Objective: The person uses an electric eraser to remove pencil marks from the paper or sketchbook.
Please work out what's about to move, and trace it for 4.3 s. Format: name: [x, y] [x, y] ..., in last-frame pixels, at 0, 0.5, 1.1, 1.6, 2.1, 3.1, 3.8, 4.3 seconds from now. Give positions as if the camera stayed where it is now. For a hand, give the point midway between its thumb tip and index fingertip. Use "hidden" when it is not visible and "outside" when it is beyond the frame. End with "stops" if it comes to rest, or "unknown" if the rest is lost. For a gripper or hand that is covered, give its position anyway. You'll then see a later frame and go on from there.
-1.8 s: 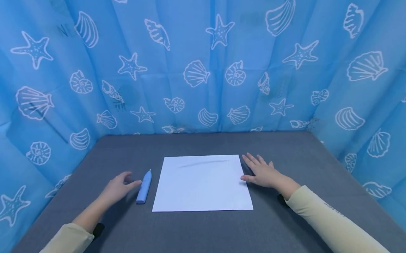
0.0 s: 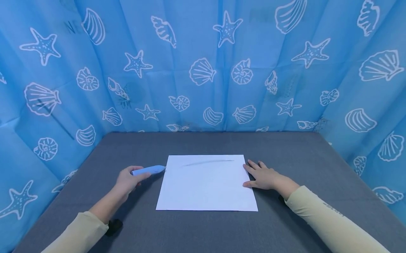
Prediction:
light blue electric eraser: [148, 171] [146, 161] [154, 161] [158, 160] [162, 159] stops
left hand: [150, 172] [146, 157] [159, 160] [165, 160] stops

